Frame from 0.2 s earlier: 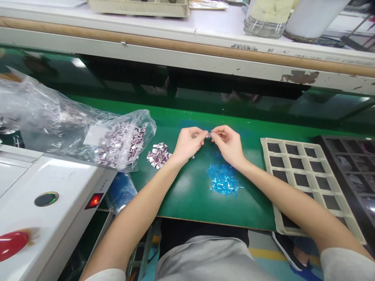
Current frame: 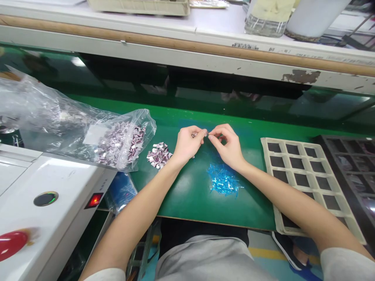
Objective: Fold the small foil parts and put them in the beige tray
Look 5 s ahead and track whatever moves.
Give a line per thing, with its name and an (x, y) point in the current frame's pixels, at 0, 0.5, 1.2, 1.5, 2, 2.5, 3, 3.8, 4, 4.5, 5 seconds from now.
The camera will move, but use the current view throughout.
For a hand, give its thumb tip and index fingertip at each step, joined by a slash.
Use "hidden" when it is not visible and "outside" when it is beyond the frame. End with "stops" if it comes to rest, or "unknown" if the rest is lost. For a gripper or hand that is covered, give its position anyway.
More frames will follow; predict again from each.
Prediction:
small foil part: hidden hidden hidden (201, 140) (202, 136) (207, 134) hidden hidden hidden hidden hidden
small foil part: hidden hidden hidden hidden hidden hidden (199, 149) (209, 137) (210, 134) (209, 137) (202, 128)
left hand: (209, 130)/(205, 138) (206, 127)/(203, 135) (197, 124)/(194, 130) (193, 112)/(186, 128) (200, 121)/(198, 131) (209, 129)/(204, 137) (198, 120)/(192, 129) (216, 129)/(207, 140) (215, 127)/(207, 137) (212, 129)/(207, 137) (202, 125)/(200, 131)
right hand: (209, 136)/(209, 138) (210, 133)/(211, 135) (212, 144)/(211, 149) (205, 140)/(201, 141) (204, 136)/(203, 137) (207, 135)/(209, 137) (205, 149)/(201, 147) (210, 139)/(210, 141) (209, 136)/(213, 133) (209, 137)/(210, 139) (205, 152)/(203, 153)

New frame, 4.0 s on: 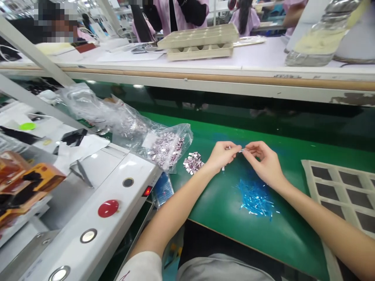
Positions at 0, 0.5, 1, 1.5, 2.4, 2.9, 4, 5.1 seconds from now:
handful of purple and silver foil parts: (229, 148) (229, 150) (227, 154) (221, 148) (228, 150) (229, 150) (224, 151) (231, 156)
small foil part: (242, 150) (240, 153) (235, 143) hidden hidden hidden hidden hidden
small foil part: hidden hidden hidden (225, 168) (235, 157) (239, 151) hidden hidden
small foil part: hidden hidden hidden hidden hidden hidden (232, 162) (243, 155)
left hand: (248, 144)/(239, 153) (245, 145)/(238, 152) (236, 141)/(233, 147) (226, 128)/(224, 142) (242, 148)/(239, 154) (240, 149)/(239, 155) (231, 142)/(230, 145) (249, 158)/(238, 163)
right hand: (242, 151)/(246, 149) (242, 153)/(242, 155) (235, 167)/(233, 168) (227, 168)/(225, 167) (237, 157)/(234, 159) (238, 153)/(242, 152) (231, 165)/(230, 161) (241, 153)/(242, 148)

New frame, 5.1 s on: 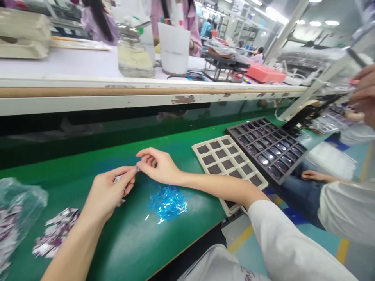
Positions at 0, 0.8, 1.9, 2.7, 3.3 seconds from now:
handful of purple and silver foil parts: (119, 180) (119, 183) (106, 183) (98, 185) (104, 185)
small foil part: (137, 168) (127, 165) hidden hidden hidden
small foil part: hidden hidden (128, 184) (127, 184) (135, 173)
left hand: (141, 169)/(136, 180) (132, 166)/(132, 167) (118, 159)/(113, 170) (103, 152)/(95, 176) (117, 157)/(111, 174)
right hand: (135, 167)/(135, 161) (139, 174)/(139, 177) (132, 179)/(128, 183) (134, 178)/(123, 174) (136, 174)/(130, 170)

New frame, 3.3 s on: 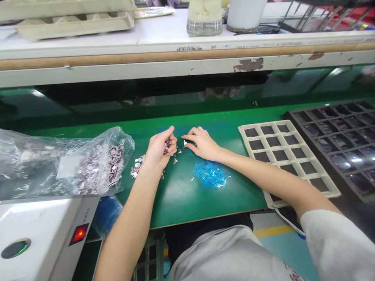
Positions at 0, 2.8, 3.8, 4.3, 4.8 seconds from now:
left hand: (178, 125)/(172, 138) (176, 134)/(166, 139) (188, 133)/(182, 138) (189, 137)/(186, 140) unknown
right hand: (186, 144)/(182, 140) (180, 153)/(181, 158) (188, 136)/(189, 132) (189, 136)/(190, 136) (191, 139)/(189, 142)

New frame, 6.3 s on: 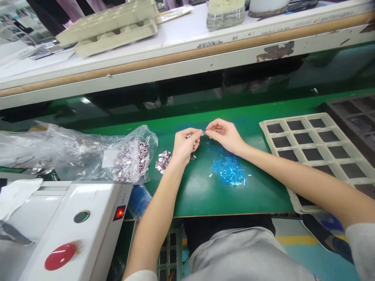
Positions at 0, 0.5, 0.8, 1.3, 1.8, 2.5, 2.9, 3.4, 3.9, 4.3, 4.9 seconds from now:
handful of purple and silver foil parts: (190, 137) (188, 137) (187, 140) (181, 139) (181, 139) (188, 138) (193, 137) (194, 138) (192, 137) (180, 138) (180, 137)
left hand: (207, 130)/(201, 136) (203, 129)/(200, 135) (193, 129)/(193, 131) (186, 119)/(183, 130) (184, 124)/(185, 127) unknown
right hand: (203, 134)/(208, 131) (207, 136)/(207, 137) (213, 142)/(210, 143) (191, 151)/(192, 152) (191, 154)/(193, 156) (199, 134)/(200, 136) (202, 135)/(207, 132) (205, 131)/(209, 129) (205, 133)/(207, 134) (209, 146)/(207, 146) (198, 159)/(196, 161)

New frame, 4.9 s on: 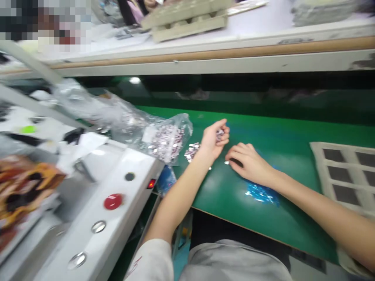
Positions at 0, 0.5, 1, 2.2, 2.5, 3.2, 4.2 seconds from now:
handful of purple and silver foil parts: (220, 135) (222, 136) hidden (229, 137) (228, 140) (229, 144) (207, 129)
small foil part: (227, 162) (235, 150) (245, 135) (243, 136) (236, 131) hidden hidden
small foil part: hidden hidden hidden hidden (236, 149) (240, 135) hidden
left hand: (230, 115)/(223, 127) (234, 113)/(223, 129) (248, 128)/(244, 137) (243, 133)/(241, 139) (237, 129)/(235, 134) (243, 131)/(238, 139) (211, 111)/(209, 123)
right hand: (228, 161)/(225, 163) (228, 160)/(230, 163) (246, 137)/(247, 136) (246, 138)/(247, 140) (247, 149)/(249, 153) (243, 139)/(238, 139) (223, 140)/(219, 138)

